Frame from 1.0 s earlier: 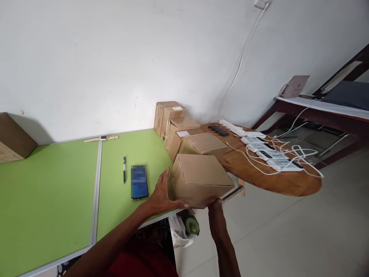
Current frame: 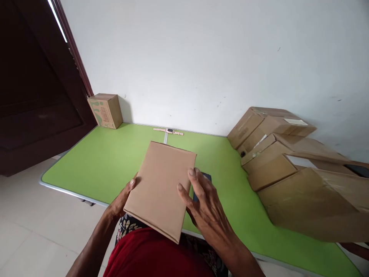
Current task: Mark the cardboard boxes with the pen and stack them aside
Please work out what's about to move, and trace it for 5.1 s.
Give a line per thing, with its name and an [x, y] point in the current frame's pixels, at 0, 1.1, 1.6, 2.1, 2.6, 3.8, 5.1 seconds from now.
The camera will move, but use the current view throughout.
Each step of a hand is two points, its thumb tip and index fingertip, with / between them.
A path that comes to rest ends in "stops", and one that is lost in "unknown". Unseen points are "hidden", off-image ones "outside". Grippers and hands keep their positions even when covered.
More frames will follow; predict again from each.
small cardboard box with a torn corner: [161, 190] [158, 204] [162, 242] [152, 238] [152, 222] [159, 217] hidden
black and clear pen: [188, 167] [188, 167] [188, 167] [188, 167] [188, 167] [215, 186] [186, 159]
left hand: [135, 177]/[150, 176] [131, 186]/[143, 158] [159, 222]/[165, 182] [151, 209]/[153, 179] [143, 195]/[146, 172] [152, 192]/[153, 168] unknown

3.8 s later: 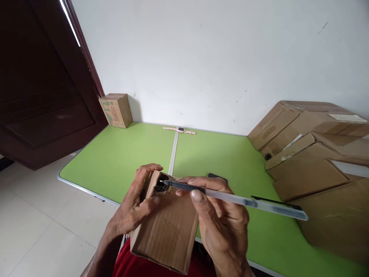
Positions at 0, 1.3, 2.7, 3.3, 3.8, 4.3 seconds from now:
small cardboard box with a torn corner: [166, 225] hidden [158, 220] hidden hidden hidden
black and clear pen: [234, 199] [198, 161] [198, 175] stops
smartphone: [217, 178] [217, 178] [243, 214] [170, 265] [148, 243] [225, 239]
right hand: [194, 190]/[190, 185] [193, 163]/[194, 166] [227, 210]/[224, 205] [193, 205]/[149, 213] [183, 210]/[140, 225] [258, 220]/[205, 215]

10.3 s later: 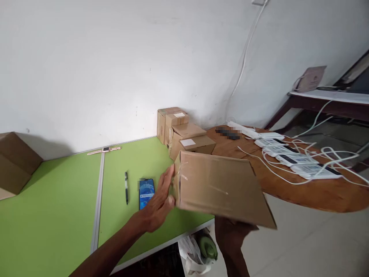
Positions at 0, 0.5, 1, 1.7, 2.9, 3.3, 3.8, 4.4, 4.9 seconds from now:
taped cardboard box with a corner hole: [219, 189] [69, 240] [45, 234] [57, 214] outside outside outside outside outside
black and clear pen: [126, 188] [126, 188] [126, 188] [126, 188] [126, 188] [126, 188] [126, 188] [129, 187] [124, 218]
left hand: [173, 196]/[172, 169] [65, 263]/[77, 198] [34, 267]/[55, 192] [36, 213]/[51, 211] [75, 238]/[78, 241] [81, 237]/[71, 250] [78, 243]/[76, 246] [62, 268]/[72, 239] [65, 261]/[71, 240]

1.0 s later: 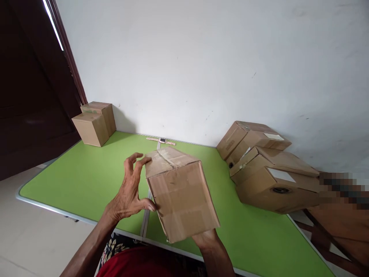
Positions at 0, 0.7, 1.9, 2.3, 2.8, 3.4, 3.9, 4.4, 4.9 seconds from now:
taped cardboard box with a corner hole: [182, 195] [167, 180] [145, 260] [146, 254] stops
black and clear pen: [178, 182] [178, 182] [178, 182] [178, 182] [178, 182] [197, 186] [204, 215] [194, 214] [203, 203]
left hand: [154, 210]/[151, 159] [140, 169]/[141, 171] [156, 202]/[153, 205] [156, 204]/[147, 208] [152, 206]/[147, 207] [143, 217]/[146, 200] [144, 214]/[145, 201] stops

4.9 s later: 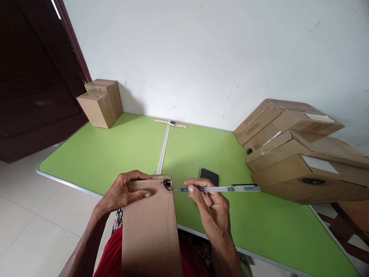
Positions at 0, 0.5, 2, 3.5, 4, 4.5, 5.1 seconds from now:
taped cardboard box with a corner hole: [151, 229] [147, 223] [143, 221] [147, 226] [147, 227] [152, 225] [149, 206]
black and clear pen: [217, 189] [183, 167] [184, 170] stops
smartphone: [209, 180] [209, 180] [191, 207] [213, 190] [207, 190] [204, 194] [205, 194]
left hand: [151, 193]/[151, 182] [150, 191]/[150, 182] [151, 187]/[152, 182] [148, 185]/[151, 181] [147, 185]/[150, 181] [141, 181]/[144, 178] [118, 184]/[128, 170]
right hand: [191, 183]/[189, 186] [177, 175]/[182, 176] [222, 206]/[176, 204] [227, 186]/[213, 187] [219, 189]/[210, 193] [211, 202]/[207, 203] [162, 235]/[162, 202]

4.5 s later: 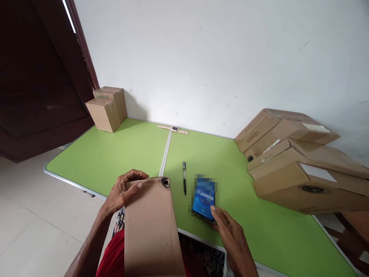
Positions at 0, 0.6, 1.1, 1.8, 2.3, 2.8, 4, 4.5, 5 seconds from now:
taped cardboard box with a corner hole: [152, 229] [150, 210] [126, 168] [100, 144] [101, 133] hidden [94, 125] stops
flat cardboard box with a white label and side hole: [307, 187] [307, 187] [307, 187] [307, 187] [307, 187] [307, 187] [300, 205] [194, 193] [185, 188]
left hand: [143, 182]/[146, 180] [122, 184]/[131, 173] [100, 170]/[111, 168] [89, 147]/[89, 145] [94, 134]/[91, 133] [160, 160]/[146, 148] [264, 200]/[261, 167] [152, 190]/[160, 171] [170, 215]/[169, 180]
right hand: [210, 206]/[207, 208] [162, 237]/[163, 205] [144, 163]/[139, 155] [104, 156]/[108, 143] [107, 142]/[111, 136] [306, 215]/[301, 212] [333, 227]/[309, 206] unknown

